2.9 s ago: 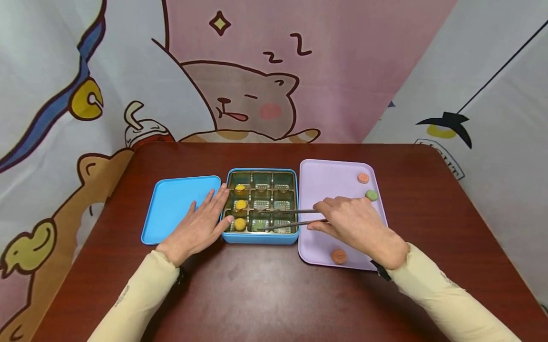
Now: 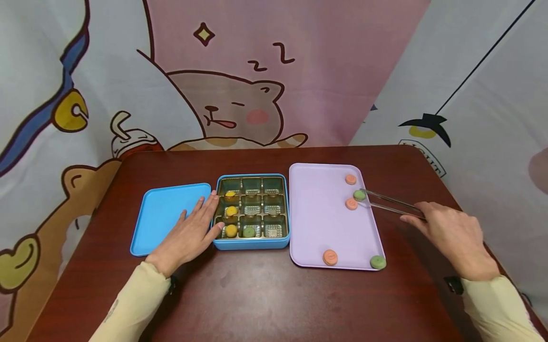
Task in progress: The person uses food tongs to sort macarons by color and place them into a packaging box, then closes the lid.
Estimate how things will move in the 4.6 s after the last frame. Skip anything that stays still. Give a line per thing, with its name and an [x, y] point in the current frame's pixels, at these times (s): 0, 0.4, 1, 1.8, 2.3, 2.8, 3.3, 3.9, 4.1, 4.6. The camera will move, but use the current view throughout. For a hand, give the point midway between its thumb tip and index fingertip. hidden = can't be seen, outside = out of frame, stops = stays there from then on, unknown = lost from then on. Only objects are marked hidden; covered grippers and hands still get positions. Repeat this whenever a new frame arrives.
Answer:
metal food tongs: [396, 205] [392, 207] [391, 209] [392, 211] [391, 210] [391, 208] [383, 207] [368, 205] [364, 204] [339, 202]
green macaron: [360, 195] [358, 198] [356, 199] [356, 200] [355, 200] [354, 198] [345, 196] [331, 195] [325, 194] [301, 195]
right hand: [417, 217] [416, 218] [413, 220] [417, 225] [416, 223] [416, 221] [407, 220] [394, 219] [387, 216] [365, 214]

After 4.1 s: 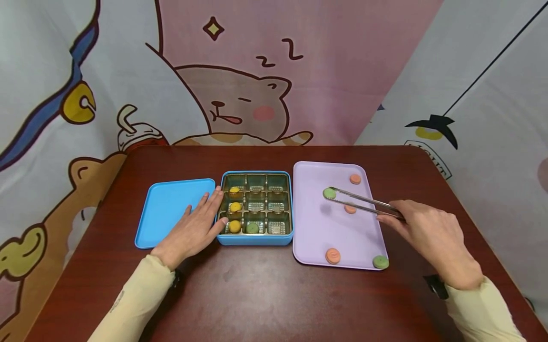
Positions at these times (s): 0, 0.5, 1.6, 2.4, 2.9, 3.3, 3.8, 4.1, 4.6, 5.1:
metal food tongs: [368, 204] [344, 201] [295, 201] [286, 199] [285, 199] [297, 197] [344, 196] [375, 207] [408, 228] [422, 241]
green macaron: [330, 193] [306, 193] [260, 201] [253, 200] [254, 207] stops
right hand: [392, 217] [370, 214] [318, 207] [310, 204] [311, 206] [323, 204] [371, 210] [402, 221] [434, 242] [449, 254]

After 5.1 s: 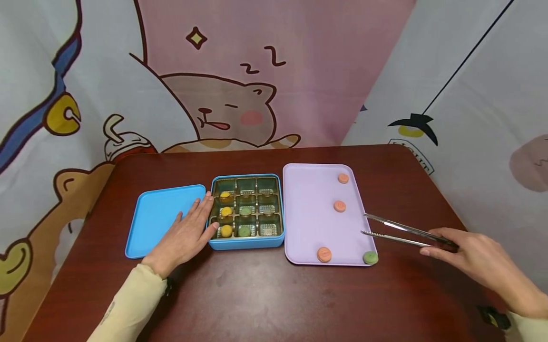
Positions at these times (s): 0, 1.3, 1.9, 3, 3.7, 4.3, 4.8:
metal food tongs: [408, 235] [406, 250] [403, 243] [373, 227] [373, 227] [359, 220] [343, 214]
green macaron: [370, 257] [367, 247] [365, 241] [335, 225] [332, 224] [319, 219] [305, 213]
right hand: [433, 246] [432, 256] [433, 250] [399, 234] [398, 234] [384, 226] [369, 219]

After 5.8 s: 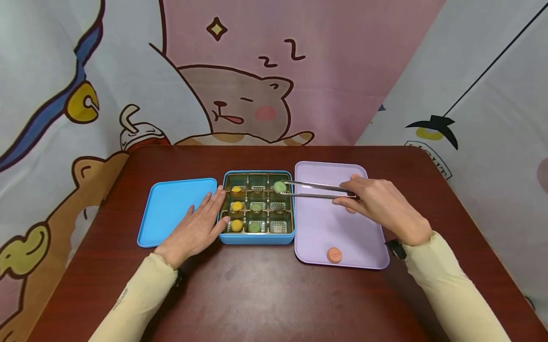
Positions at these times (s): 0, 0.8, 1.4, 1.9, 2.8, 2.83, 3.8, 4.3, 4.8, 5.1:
metal food tongs: [319, 191] [295, 179] [290, 181] [292, 180] [327, 196] [327, 195] [291, 180] [287, 180] [282, 180] [281, 179]
green macaron: [280, 187] [261, 177] [258, 180] [257, 186] stops
right hand: [346, 200] [322, 190] [314, 189] [320, 189] [356, 209] [356, 207] [321, 186] [314, 183] [306, 182] [305, 181]

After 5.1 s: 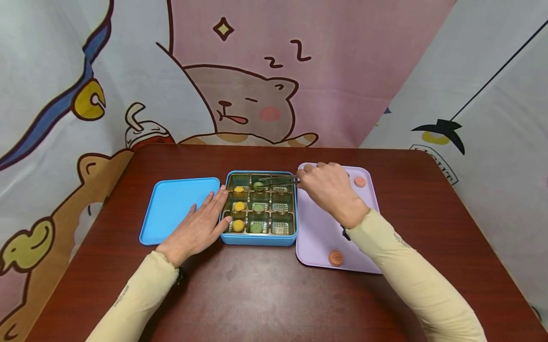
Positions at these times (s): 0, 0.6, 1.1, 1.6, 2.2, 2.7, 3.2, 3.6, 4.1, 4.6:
metal food tongs: [284, 181] [283, 183] [291, 179] [313, 187] [342, 215] [363, 235] [373, 246] [376, 255] stops
right hand: [308, 182] [308, 185] [316, 186] [341, 198] [367, 222] [391, 244] [398, 254] [400, 260] stops

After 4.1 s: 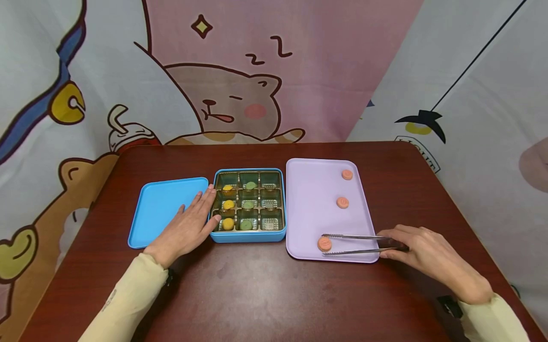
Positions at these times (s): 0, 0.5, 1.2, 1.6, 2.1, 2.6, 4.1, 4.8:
metal food tongs: [363, 244] [363, 243] [363, 242] [358, 236] [346, 228] [335, 220] [309, 216] [304, 214]
orange-pink macaron: [325, 244] [324, 243] [325, 241] [320, 235] [307, 228] [296, 219] [271, 218] [269, 219]
right hand: [386, 248] [387, 247] [386, 246] [382, 239] [370, 232] [358, 225] [331, 218] [328, 214]

